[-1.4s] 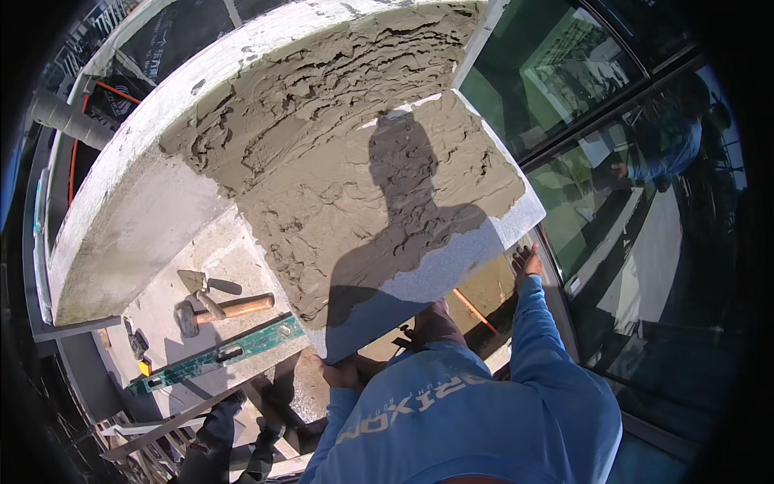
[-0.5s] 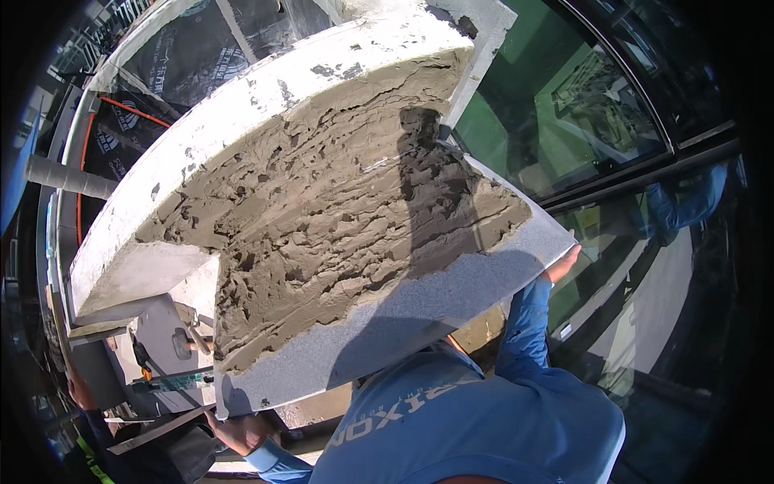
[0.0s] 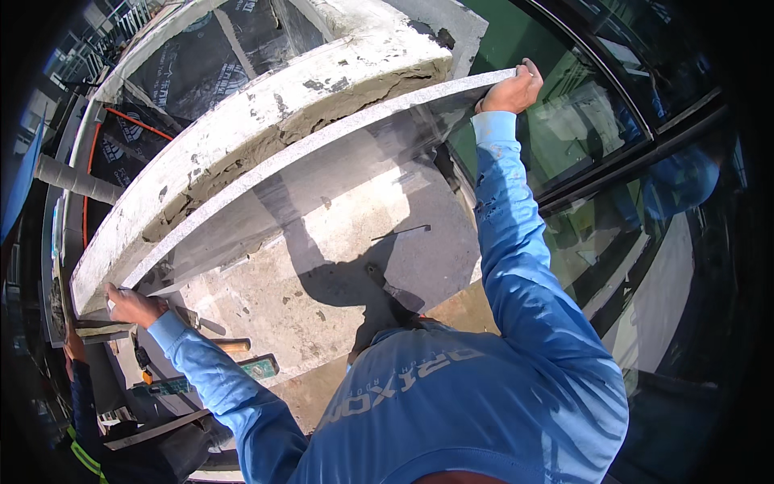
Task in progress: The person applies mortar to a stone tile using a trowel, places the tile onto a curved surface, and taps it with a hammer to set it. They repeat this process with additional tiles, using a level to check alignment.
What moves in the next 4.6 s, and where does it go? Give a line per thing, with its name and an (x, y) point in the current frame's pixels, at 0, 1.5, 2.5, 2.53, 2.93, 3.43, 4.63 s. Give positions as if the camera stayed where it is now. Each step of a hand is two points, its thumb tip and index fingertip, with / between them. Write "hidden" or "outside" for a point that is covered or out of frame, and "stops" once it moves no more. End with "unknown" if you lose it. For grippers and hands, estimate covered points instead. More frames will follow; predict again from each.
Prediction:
large grey granite tile: (327, 181) (247, 175) (227, 209) (226, 207) (240, 143) (186, 202) (119, 237)
left hand: (107, 281)/(121, 288) (99, 257)/(112, 260) (87, 277)/(112, 248) (88, 275)/(112, 249) (88, 263)/(110, 251) (93, 249)/(107, 223) (111, 227)/(112, 218)
right hand: (525, 68)/(525, 59) (497, 28)/(497, 21) (528, 27)/(522, 25) (527, 27)/(521, 25) (520, 22)/(511, 23) (372, 174)/(389, 167) (234, 246)/(251, 238)

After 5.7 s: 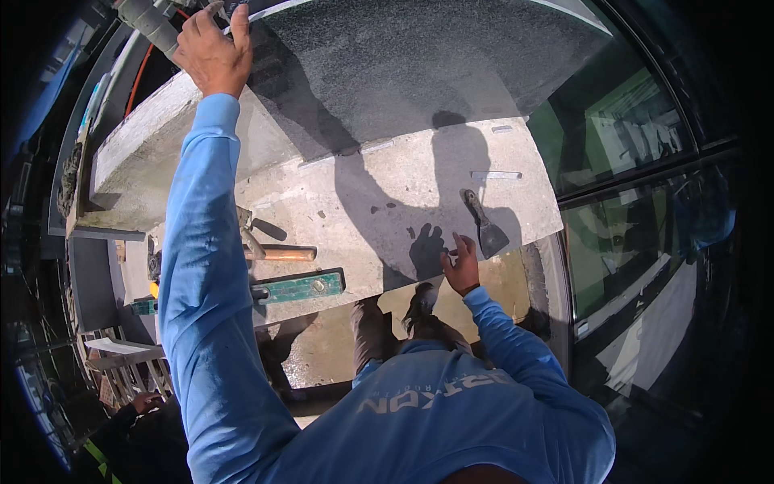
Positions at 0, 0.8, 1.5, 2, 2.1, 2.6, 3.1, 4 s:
large grey granite tile: (405, 70) (420, 83) (370, 59) (367, 65) (366, 63) (347, 78) (347, 77) (357, 67)
putty knife with dark handle: (484, 225) (476, 212) (471, 187) (416, 141) (398, 138) (334, 160) (397, 137) (344, 151)
left hand: (265, 13)/(240, 26) outside (326, 2)/outside (327, 3)/outside (324, 4)/outside (314, 2)/outside (312, 3)/outside (308, 1)/outside
right hand: (442, 255)/(454, 233) (463, 212)/(470, 191) (475, 193)/(480, 189) (392, 141)/(397, 145) (372, 140)/(380, 144) (308, 164)/(330, 167) (370, 132)/(376, 141) (319, 142)/(347, 150)

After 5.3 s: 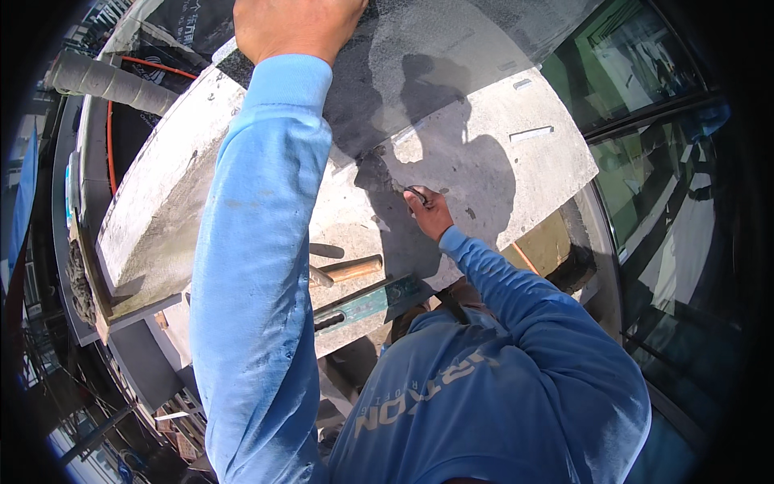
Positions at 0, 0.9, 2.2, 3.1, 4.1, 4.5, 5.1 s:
large grey granite tile: (417, 60) (419, 66) (451, 59) (442, 57) (437, 59) (439, 43) (435, 36)
putty knife with dark handle: (409, 190) (396, 176) (416, 176) (401, 176) (426, 168) (615, 209) (588, 247)
right hand: (404, 195)/(405, 195) (412, 184)/(408, 189) (429, 175)/(425, 180) (413, 179)/(408, 181) (444, 191)/(435, 186) (607, 247)/(605, 239) (583, 264)/(574, 272)

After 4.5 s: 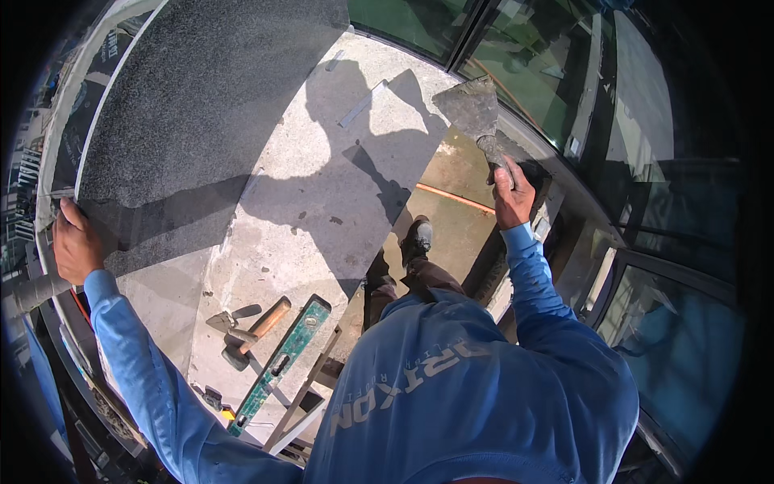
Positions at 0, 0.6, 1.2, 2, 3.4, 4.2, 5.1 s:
large grey granite tile: (193, 121) (206, 101) (196, 109) (101, 257) outside (82, 119) (129, 236)
putty knife with dark handle: (480, 127) (493, 177) (314, 185) (295, 192) hidden (310, 184) (310, 184)
left hand: (67, 197)/(66, 207) (64, 209)/(61, 217) (68, 202)/(67, 213) (59, 238)/(53, 242) (107, 316)/(114, 310) (103, 308)/(102, 284) (163, 277)/(158, 292)
right hand: (496, 174)/(495, 164) (502, 194)/(499, 207) (346, 178)/(347, 165) (294, 198)/(291, 180) outside (283, 11)/outside (184, 141)/(199, 120)

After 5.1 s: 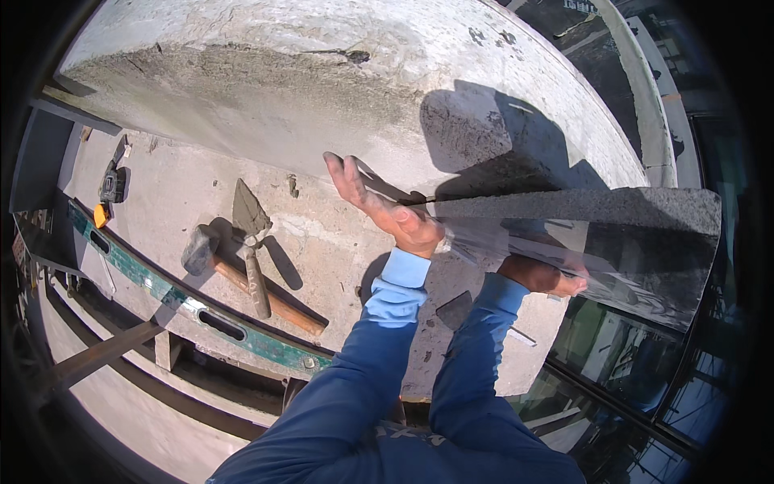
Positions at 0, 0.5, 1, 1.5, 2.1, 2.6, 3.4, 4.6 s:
large grey granite tile: (568, 242) (587, 244) (575, 274) (546, 321) (548, 240) (527, 241) (574, 245) (574, 245)
left hand: (407, 209)/(345, 158) (409, 203)/(343, 148) (400, 189)/(357, 152) (375, 219)/(369, 206) (379, 224)/(368, 212) (391, 229)/(369, 210) (401, 230)/(368, 201) (250, 274)/(249, 267)
right hand: (580, 260)/(582, 261) (580, 274)/(579, 267) (570, 266)/(578, 270) (535, 256)/(524, 218) (594, 233)/(627, 197) (581, 237)/(627, 180) (614, 268)/(624, 224) (387, 355)/(384, 343)

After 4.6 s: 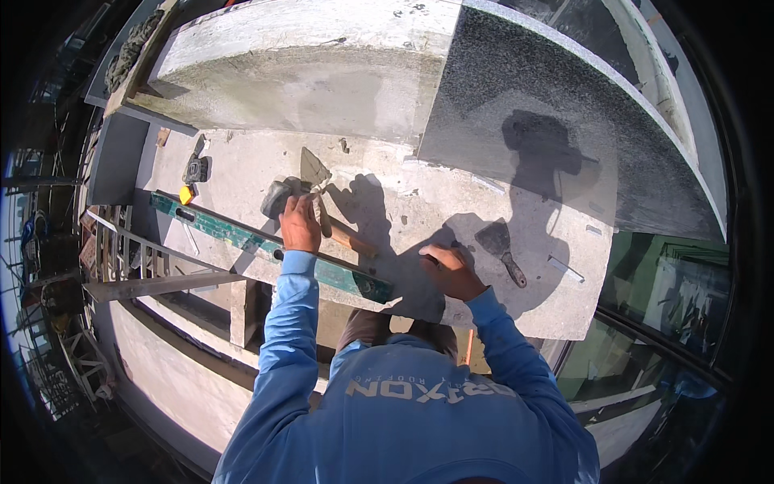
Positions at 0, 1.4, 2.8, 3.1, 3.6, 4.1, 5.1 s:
large grey granite tile: (550, 133) (550, 133) (567, 123) (562, 127) stops
rubber mallet with wooden handle: (317, 219) (381, 265) (502, 195) (491, 214) (483, 207) (469, 200) (489, 195)
pointed mason's trowel: (317, 188) (314, 167) stops
left hand: (314, 201)/(314, 199) (445, 131)/(423, 56) (487, 90)/(453, 24) (520, 68)/(465, 23) stops
right hand: (426, 260)/(424, 253) (413, 306)/(428, 296) (536, 230)/(557, 225) (518, 253)/(538, 246) (516, 246)/(538, 238) (497, 240)/(521, 232) (518, 221)/(543, 212)

